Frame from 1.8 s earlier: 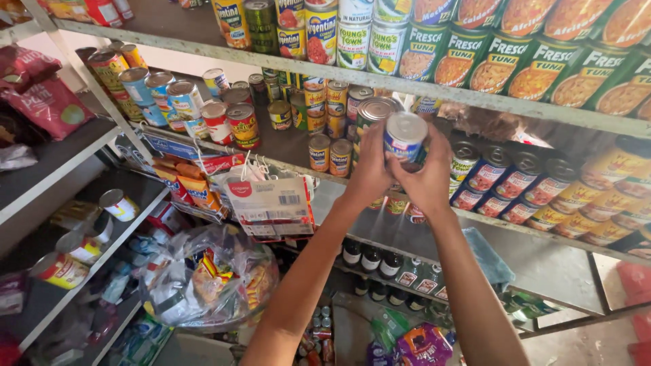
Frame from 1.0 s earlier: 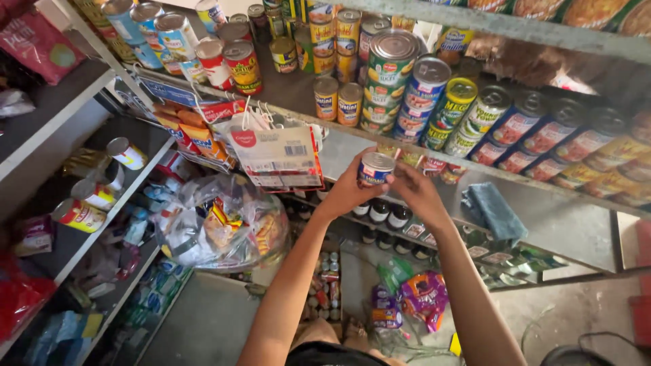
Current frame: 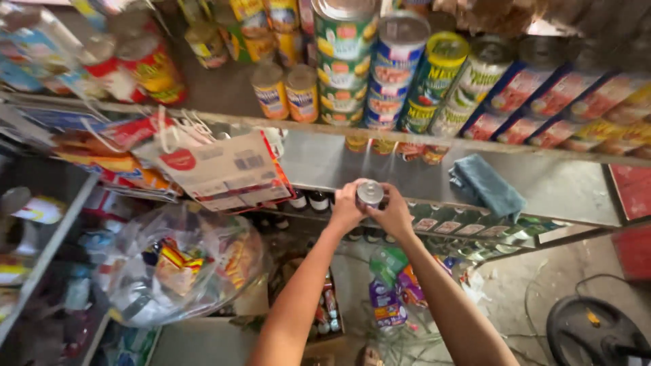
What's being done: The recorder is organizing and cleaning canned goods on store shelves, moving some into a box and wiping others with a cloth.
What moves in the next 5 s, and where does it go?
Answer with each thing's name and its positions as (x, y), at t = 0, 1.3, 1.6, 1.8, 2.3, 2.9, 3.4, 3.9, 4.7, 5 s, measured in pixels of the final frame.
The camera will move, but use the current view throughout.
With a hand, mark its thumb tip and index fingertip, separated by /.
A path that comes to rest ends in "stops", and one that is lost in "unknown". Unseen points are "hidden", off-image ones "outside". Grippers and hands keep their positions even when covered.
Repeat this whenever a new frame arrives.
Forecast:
blue Vienna sausage can: (370, 195) (369, 179) stops
blue Vienna sausage can: (402, 41) (402, 41) (402, 41) (402, 41) (402, 41) (402, 41) (392, 42) (397, 119) (367, 188) (367, 173)
left hand: (370, 208)/(365, 180) (365, 194)/(358, 169) (372, 199)/(360, 174) (359, 199)/(357, 173) (292, 123)/(264, 84) (370, 88)/(370, 32) (380, 109)/(371, 39) (406, 166)/(370, 90) (376, 208)/(357, 175) (376, 192)/(358, 160)
right hand: (366, 206)/(378, 185) (380, 191)/(383, 175) (378, 197)/(387, 172) (367, 197)/(363, 168) (286, 125)/(274, 77) (397, 76)/(410, 17) (383, 50)/(413, 3) (390, 133)/(444, 98) (374, 206)/(386, 181) (379, 199)/(380, 170)

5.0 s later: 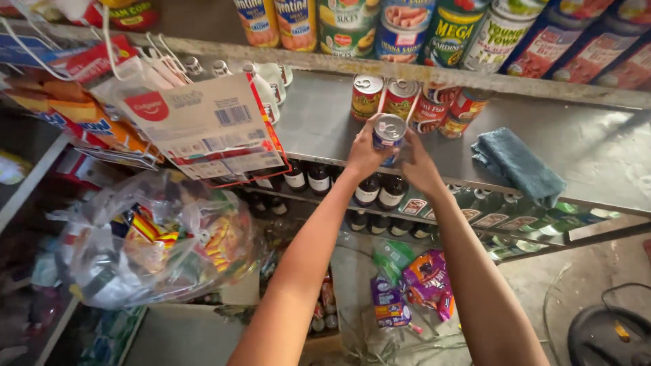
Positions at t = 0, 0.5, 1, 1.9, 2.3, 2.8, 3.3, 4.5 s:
blue Vienna sausage can: (389, 133) (394, 134) (390, 142) (388, 151) (388, 157) (342, 158) stops
cardboard box of cans: (315, 300) (315, 300) (315, 300) (315, 300) (315, 300) (315, 300) (315, 300) (312, 265)
left hand: (400, 149)/(381, 112) (400, 149)/(379, 118) (395, 154)/(382, 128) (394, 156)/(382, 133) (393, 156)/(379, 130) (390, 164)/(357, 138) (300, 278)/(292, 269) (314, 306)/(309, 306)
right hand: (402, 161)/(405, 127) (391, 161)/(403, 137) (388, 160)/(405, 136) (391, 160)/(405, 140) (390, 161)/(405, 141) (392, 175)/(413, 156) (342, 254)/(340, 245) (355, 270)/(357, 266)

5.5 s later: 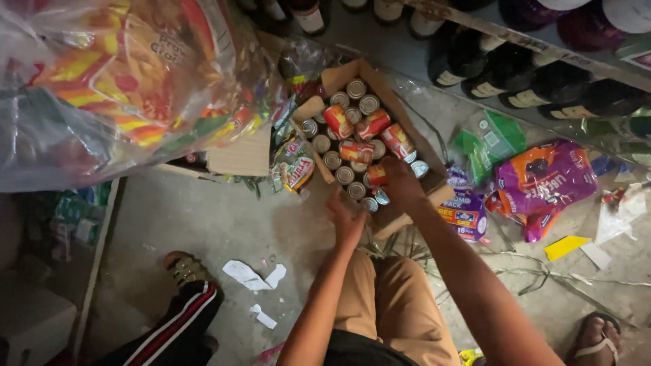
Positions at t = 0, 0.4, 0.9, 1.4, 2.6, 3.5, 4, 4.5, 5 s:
cardboard box of cans: (368, 144) (368, 161) stops
small orange can: (378, 175) (384, 183) (419, 206) hidden hidden hidden hidden outside outside
left hand: (364, 206)/(338, 187) (371, 201)/(354, 184) (398, 205)/(384, 162) unknown
right hand: (383, 185)/(379, 164) (374, 192)/(391, 166) (419, 238)/(447, 196) unknown

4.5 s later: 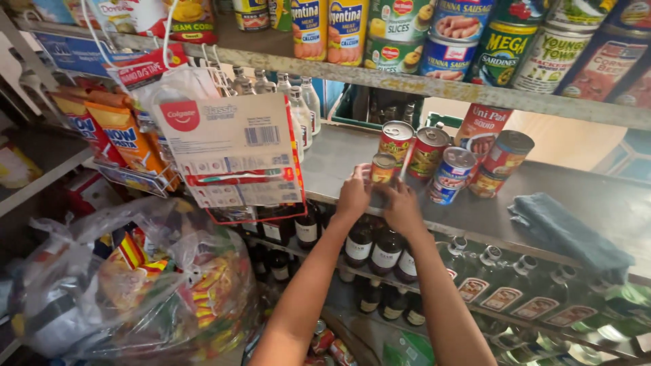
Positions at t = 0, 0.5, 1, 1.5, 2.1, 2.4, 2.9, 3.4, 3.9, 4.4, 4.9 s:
small orange can: (382, 169) (395, 163) stops
red and orange carne norte can: hidden hidden hidden (329, 344) (335, 356) (341, 360) (336, 356) (340, 356) (444, 305) (560, 255) (534, 275)
blue cloth: (570, 234) (570, 234) (570, 234) (570, 234) (570, 234) (570, 234) (570, 234) (570, 234) (570, 234) (623, 227) (624, 253)
left hand: (371, 183)/(366, 167) (371, 189)/(369, 168) (340, 303)/(343, 290) (337, 365)/(339, 354) (334, 357)/(328, 345) (339, 358)/(331, 346) (338, 349)/(331, 336) (343, 353)/(336, 331) (443, 290)/(438, 270) (558, 230)/(557, 224) (529, 235)/(546, 237)
right hand: (390, 203)/(377, 184) (389, 205)/(378, 183) (340, 306)/(336, 294) outside outside/(342, 360) outside/(346, 364) outside outside (457, 343)/(449, 356) (622, 274)/(618, 261) (582, 299)/(594, 292)

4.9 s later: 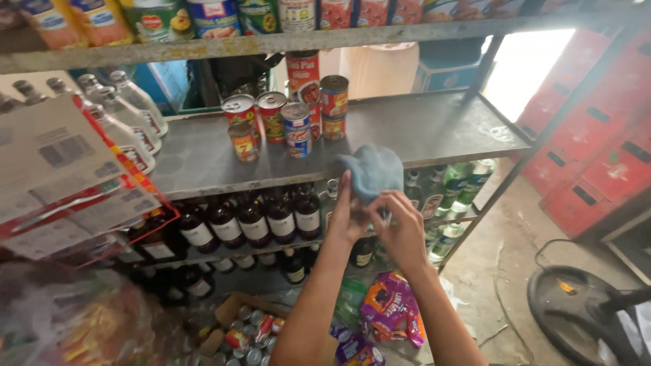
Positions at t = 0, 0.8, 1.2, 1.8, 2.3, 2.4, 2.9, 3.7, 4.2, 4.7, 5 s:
red and orange carne norte can: (360, 206) (270, 302) (263, 305) (254, 309) (246, 313) (247, 313) (251, 316) (248, 318) (254, 317) (239, 323) (247, 330)
blue cloth: (372, 171) (297, 275) (225, 316) (234, 329) (234, 333) (249, 310) (262, 304) (237, 330) (279, 344) (271, 337) (302, 317)
left hand: (343, 177)/(359, 172) (254, 282)/(264, 264) (244, 310)/(256, 287) (246, 313)/(256, 294) (241, 304)/(253, 293) (246, 304)/(255, 296) (249, 308)/(248, 294) (252, 310)/(249, 286) (278, 323)/(242, 296) (254, 330)/(237, 301) (261, 339)/(235, 301)
right hand: (369, 214)/(374, 205) (318, 261)/(305, 253) (228, 319)/(215, 298) (245, 315)/(240, 291) (246, 321)/(255, 290) (257, 300)/(262, 277) (269, 301)/(269, 288) (248, 312)/(254, 283) (276, 303)/(258, 302) (268, 301)/(260, 300) (303, 295)/(305, 289)

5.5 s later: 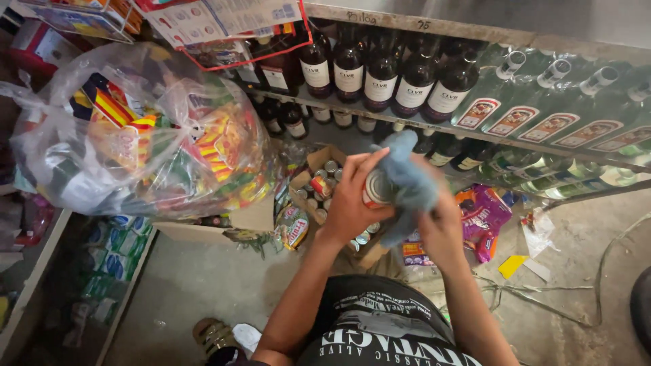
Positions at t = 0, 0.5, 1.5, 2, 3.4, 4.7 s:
red and orange carne norte can: (377, 189) (367, 190) (358, 190) (361, 193) (367, 192) (355, 167)
blue cloth: (409, 185) (413, 212) (433, 201) (433, 203) (401, 197) (384, 191)
left hand: (395, 208)/(384, 152) (380, 204)/(371, 161) (371, 205)/(370, 170) (372, 210)/(368, 172) (381, 211)/(377, 177) (344, 161)/(359, 157)
right hand: (408, 209)/(409, 173) (417, 192)/(433, 177) (390, 203)/(379, 183) (389, 206)/(374, 189) (399, 217)/(373, 200) (394, 207)/(383, 184)

